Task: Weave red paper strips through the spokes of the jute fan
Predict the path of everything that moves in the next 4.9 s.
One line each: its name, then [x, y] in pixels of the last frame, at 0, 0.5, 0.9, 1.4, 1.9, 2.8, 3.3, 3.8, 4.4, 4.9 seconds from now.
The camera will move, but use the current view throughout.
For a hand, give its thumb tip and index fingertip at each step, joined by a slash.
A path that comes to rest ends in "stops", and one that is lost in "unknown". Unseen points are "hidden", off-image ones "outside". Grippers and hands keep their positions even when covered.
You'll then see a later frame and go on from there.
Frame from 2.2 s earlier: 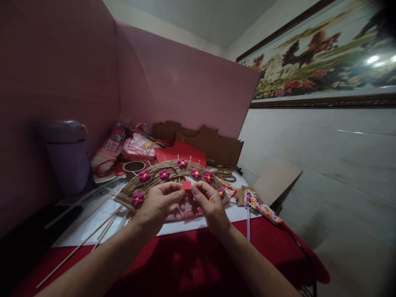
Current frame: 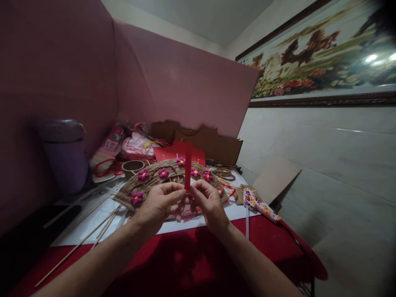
red paper strip: [187, 169] [186, 171] [203, 172] [202, 173] [194, 171] [183, 170] [183, 171] [170, 171] [180, 172] [181, 172]
right hand: [191, 187]/[192, 193] [187, 191]/[189, 192] [188, 189]/[190, 195] [190, 192]/[186, 195] [191, 193]/[192, 196] [188, 197]/[190, 196] [187, 197]/[190, 196] [187, 195]/[190, 195] [186, 193]/[190, 197] [187, 191]/[190, 197]

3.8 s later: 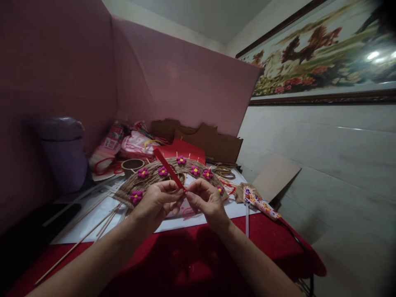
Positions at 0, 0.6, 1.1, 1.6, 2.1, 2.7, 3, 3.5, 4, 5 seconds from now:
red paper strip: [170, 169] [180, 170] [181, 170] [174, 175] [174, 169] [184, 169] [187, 170] [183, 170] [181, 172] [190, 173]
right hand: [187, 193]/[190, 193] [185, 191]/[190, 195] [186, 189]/[190, 195] [192, 184]/[191, 189] [189, 184]/[186, 195] [184, 190]/[184, 196] stops

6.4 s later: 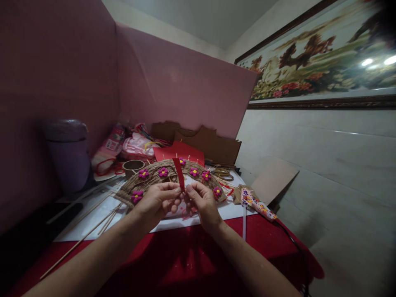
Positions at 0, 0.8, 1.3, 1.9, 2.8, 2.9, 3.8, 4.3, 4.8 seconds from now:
red paper strip: [179, 175] [177, 183] [178, 174] [190, 179] [192, 172] [190, 168] [190, 170] [192, 172] [193, 173]
floral-patterned hot glue gun: [256, 205] [256, 205] [256, 205] [256, 205] [256, 205] [256, 205] [253, 199] [257, 195] [277, 183]
left hand: [184, 191]/[185, 190] [183, 194]/[185, 193] [187, 189]/[185, 192] [186, 188]/[183, 190] [183, 182]/[180, 183] [180, 181]/[178, 181] [180, 182]/[176, 181] [182, 183]/[178, 184] [183, 183]/[179, 186]
right hand: [187, 186]/[187, 195] [193, 184]/[190, 193] [193, 184]/[190, 193] [184, 189]/[186, 196] [201, 174]/[196, 180] [211, 168]/[207, 174] [254, 205]/[251, 197] [258, 203]/[256, 196] [272, 191]/[270, 206]

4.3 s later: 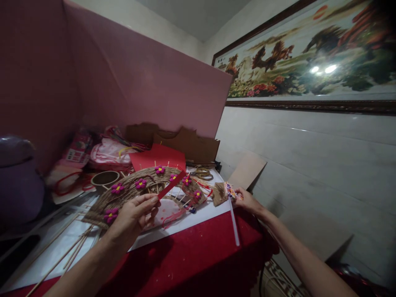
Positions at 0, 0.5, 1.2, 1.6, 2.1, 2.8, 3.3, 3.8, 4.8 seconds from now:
red paper strip: [171, 185] [172, 186] [180, 188] stops
floral-patterned hot glue gun: [233, 194] [246, 188] [188, 203] [188, 203] [188, 204] stops
left hand: [160, 199]/[157, 198] [161, 199]/[158, 201] [164, 202]/[164, 203] stops
right hand: [233, 201]/[231, 194] [242, 196]/[241, 208] [191, 208]/[193, 237] [190, 209]/[193, 237] [191, 210]/[186, 230] [191, 211]/[188, 227] [191, 211]/[190, 230] [191, 210]/[195, 236] [191, 214]/[197, 240]

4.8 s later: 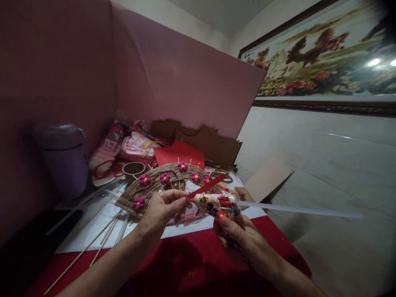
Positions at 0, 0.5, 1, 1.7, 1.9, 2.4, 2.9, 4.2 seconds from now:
right hand: [220, 215]/[224, 243] [220, 214]/[223, 241] [221, 217]/[225, 244] [219, 212]/[223, 239] [217, 211]/[222, 240] [220, 213]/[223, 240] [218, 215]/[222, 242] [225, 207]/[213, 223]

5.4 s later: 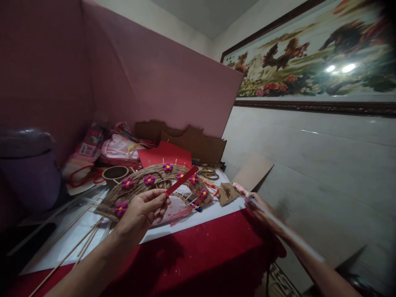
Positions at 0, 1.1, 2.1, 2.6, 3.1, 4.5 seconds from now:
floral-patterned hot glue gun: [246, 196] [236, 203] stops
right hand: [245, 203]/[245, 202] [184, 201]/[179, 204] [172, 190]/[174, 198] [172, 192]/[170, 197] stops

